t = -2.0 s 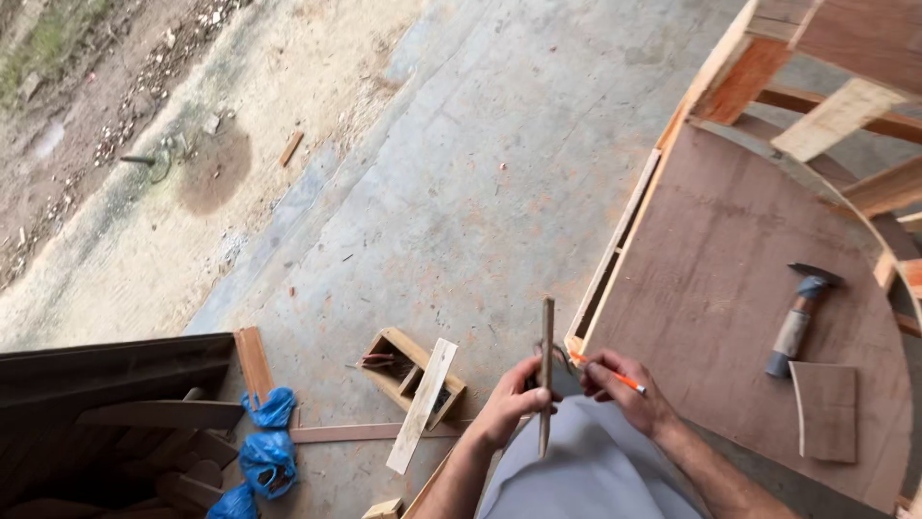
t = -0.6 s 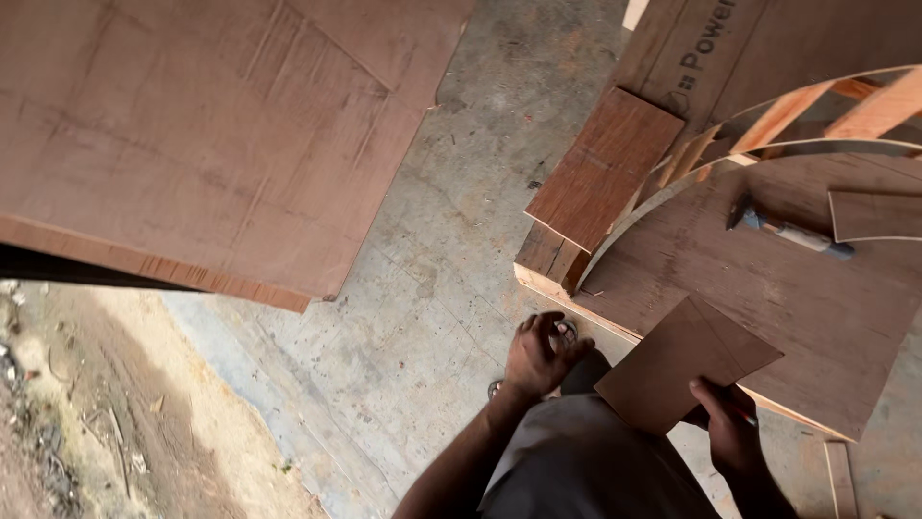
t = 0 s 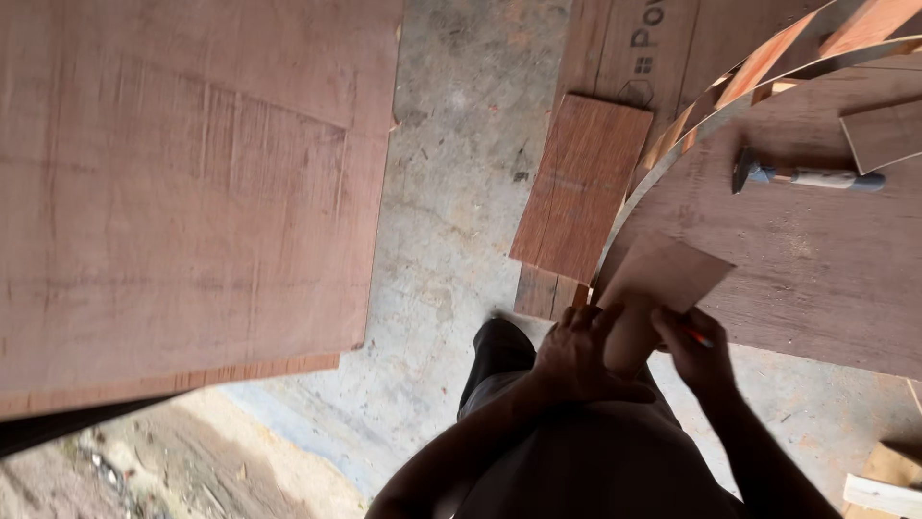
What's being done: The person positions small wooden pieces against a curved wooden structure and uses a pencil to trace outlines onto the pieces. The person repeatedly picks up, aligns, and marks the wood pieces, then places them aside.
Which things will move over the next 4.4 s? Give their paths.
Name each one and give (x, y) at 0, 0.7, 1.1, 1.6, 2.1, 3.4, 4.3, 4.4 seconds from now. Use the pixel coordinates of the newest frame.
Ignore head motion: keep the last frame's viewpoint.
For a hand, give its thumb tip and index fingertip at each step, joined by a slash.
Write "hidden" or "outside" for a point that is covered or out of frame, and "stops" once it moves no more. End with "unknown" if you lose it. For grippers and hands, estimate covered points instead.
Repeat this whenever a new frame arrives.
orange pencil: (696, 334) (639, 306) (617, 263) (625, 285) (614, 202) (628, 184) (633, 188) (635, 188)
small curved plywood template: (660, 296) (570, 218) (572, 218) (568, 238) (560, 233) (584, 233) stops
reddish rectangular plywood board: (582, 187) (582, 187) (591, 167) (593, 201) (582, 192) (593, 192) stops
left hand: (626, 372)/(609, 295) (547, 240)/(539, 230) (524, 227)/(521, 213) (519, 246)/(503, 228) (550, 306)/(502, 258) (558, 296)/(533, 286) stops
right hand: (660, 312)/(657, 306) (632, 288)/(626, 293) (604, 255)/(612, 258) (603, 276)/(607, 278) (612, 195)/(618, 185) (612, 192)/(621, 186) (617, 195)/(628, 189) (618, 195)/(629, 189)

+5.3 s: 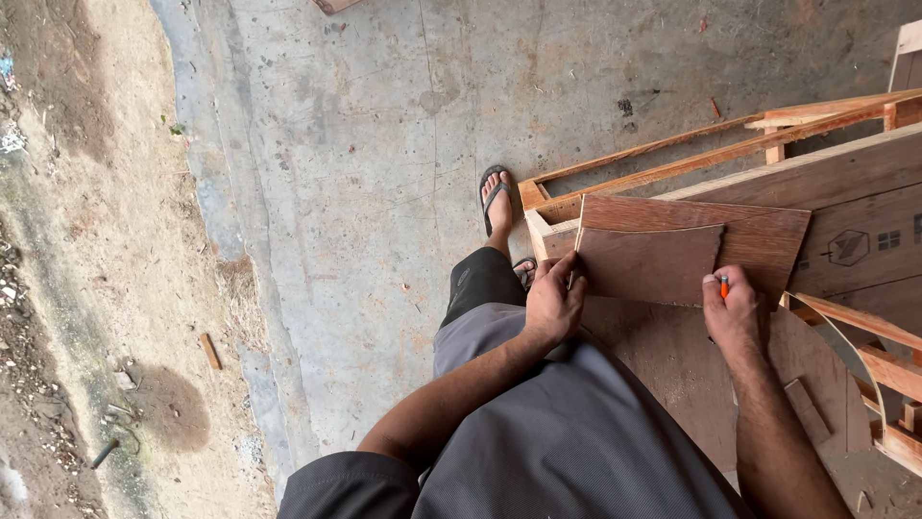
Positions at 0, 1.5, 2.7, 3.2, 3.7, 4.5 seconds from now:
left hand: (580, 280)/(572, 251) (579, 281)/(574, 275) (578, 282)/(574, 276) (577, 278)/(573, 274) (584, 276)/(579, 256) (613, 289)/(607, 278)

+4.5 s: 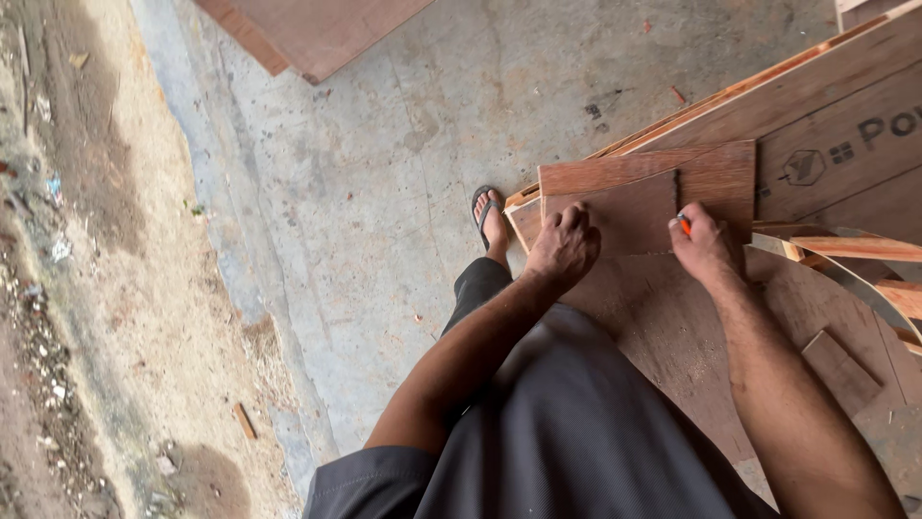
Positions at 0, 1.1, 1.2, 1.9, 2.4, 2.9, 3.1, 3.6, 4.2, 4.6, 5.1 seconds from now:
orange pencil: (684, 226) (685, 243) (686, 245) (703, 234) (762, 264) (748, 297) (748, 313) (716, 292) (677, 235) stops
left hand: (586, 247)/(579, 239) (597, 253)/(592, 227) (597, 253)/(597, 222) (597, 249)/(611, 223) (593, 247)/(608, 223) (603, 258)/(606, 221) (611, 264)/(608, 222) (605, 264)/(607, 216) (618, 264)/(623, 214) (604, 263)/(618, 215) (600, 268)/(618, 213)
right hand: (671, 224)/(681, 224) (674, 234)/(682, 235) (673, 236)/(682, 237) (696, 212)/(692, 220) (806, 242)/(754, 241) (776, 285)/(736, 283) (770, 300)/(734, 298) (719, 276)/(704, 278) (671, 238)/(684, 235) stops

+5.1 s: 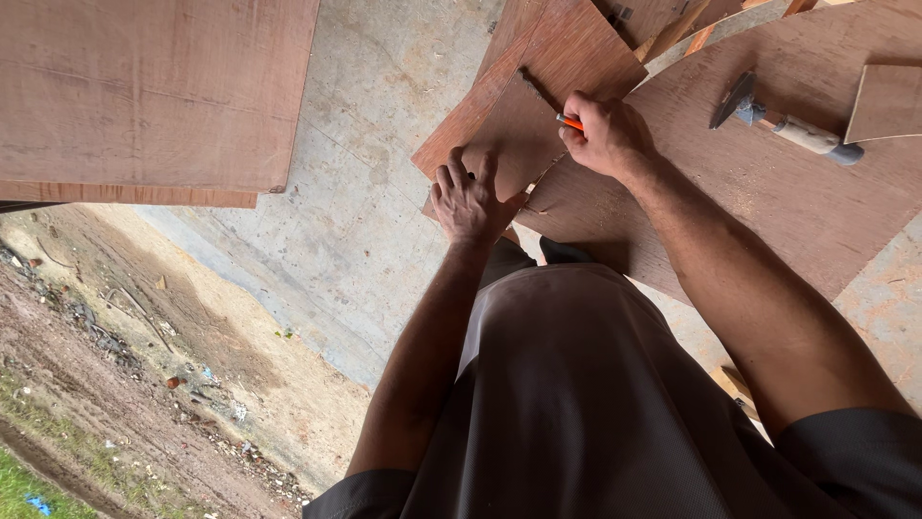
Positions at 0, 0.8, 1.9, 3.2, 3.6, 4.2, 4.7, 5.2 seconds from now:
orange pencil: (571, 123) (574, 123) (582, 118) (595, 87) (553, 86) (570, 93) (590, 105) (610, 117)
left hand: (521, 206)/(494, 151) (524, 206)/(494, 153) (494, 197)/(496, 154) (519, 199)/(508, 167) (528, 207)/(515, 159) stops
right hand: (567, 131)/(576, 121) (567, 132)/(576, 119) (569, 129)/(582, 121) (602, 64)/(580, 73) (560, 78)/(541, 79) (580, 86)/(563, 101) (673, 281)/(677, 300) (626, 120)/(602, 128)

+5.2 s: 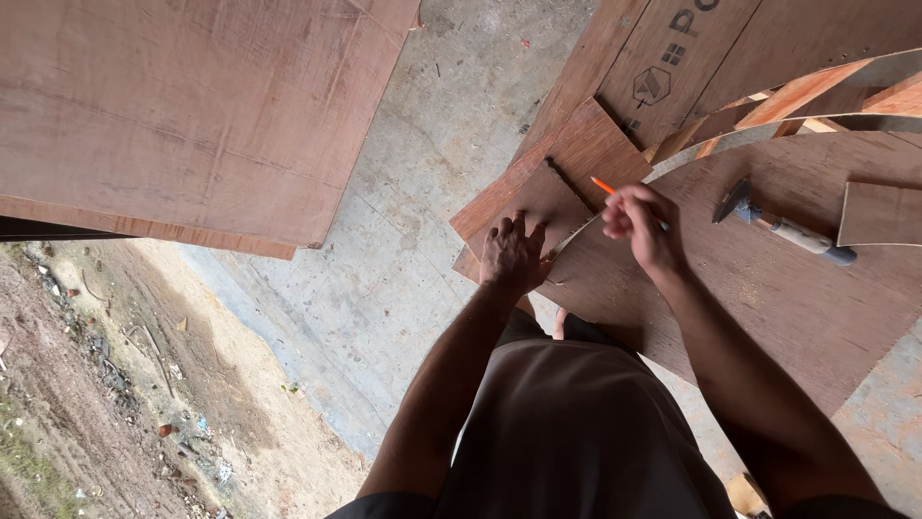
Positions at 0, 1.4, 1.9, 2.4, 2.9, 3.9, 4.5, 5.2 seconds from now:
orange pencil: (619, 198) (569, 162) (604, 215) hidden hidden hidden (506, 301) (510, 336)
small curved plywood template: (530, 219) (533, 216) (534, 219) (533, 214) (642, 290) (693, 261) stops
reddish rectangular plywood board: (553, 185) (553, 185) (553, 185) (553, 185) (553, 185) (555, 183) (557, 190) (577, 173)
left hand: (548, 267)/(539, 226) (548, 269)/(537, 227) (550, 267)/(538, 225) (557, 256)/(537, 214) (652, 342)/(615, 261) (511, 231)/(507, 195) (471, 217)/(461, 229) (483, 204)/(466, 219)
right hand: (633, 200)/(612, 206) (590, 162)/(571, 170) (628, 218)/(625, 237) (687, 372)/(682, 381) (666, 317)/(651, 316) (646, 337)/(635, 337) (519, 299)/(513, 277) (508, 302)/(492, 285)

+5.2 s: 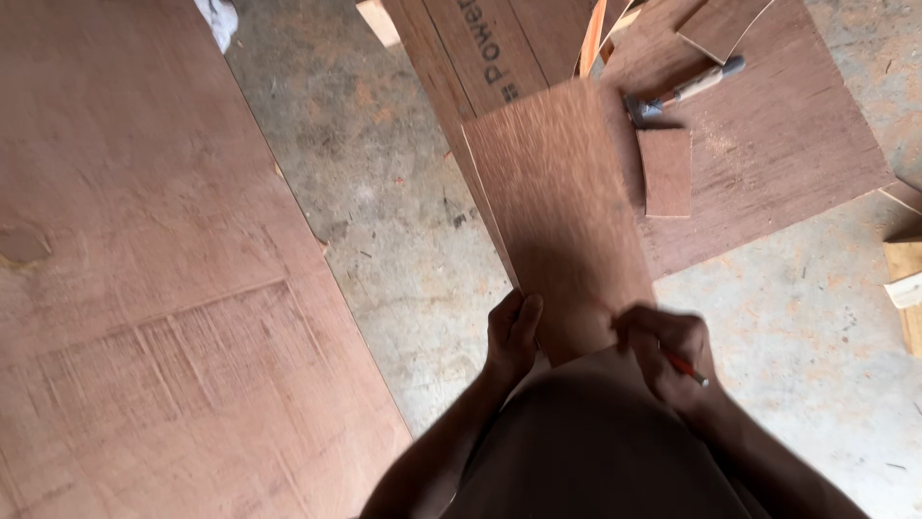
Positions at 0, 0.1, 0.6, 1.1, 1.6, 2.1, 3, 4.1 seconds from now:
orange pencil: (677, 360) (668, 397) (733, 372) (764, 381) outside outside outside outside
reddish rectangular plywood board: (560, 219) (558, 234) (527, 233) (527, 224) (547, 250) outside outside outside
left hand: (535, 303)/(536, 324) (528, 301)/(534, 321) (503, 287)/(507, 304) (536, 290)/(525, 305) (579, 287)/(553, 266) (914, 193)/(894, 206) outside outside
right hand: (644, 341)/(618, 343) (648, 368)/(630, 374) (724, 355)/(704, 358) (750, 368)/(741, 371) outside/(913, 382) outside outside outside

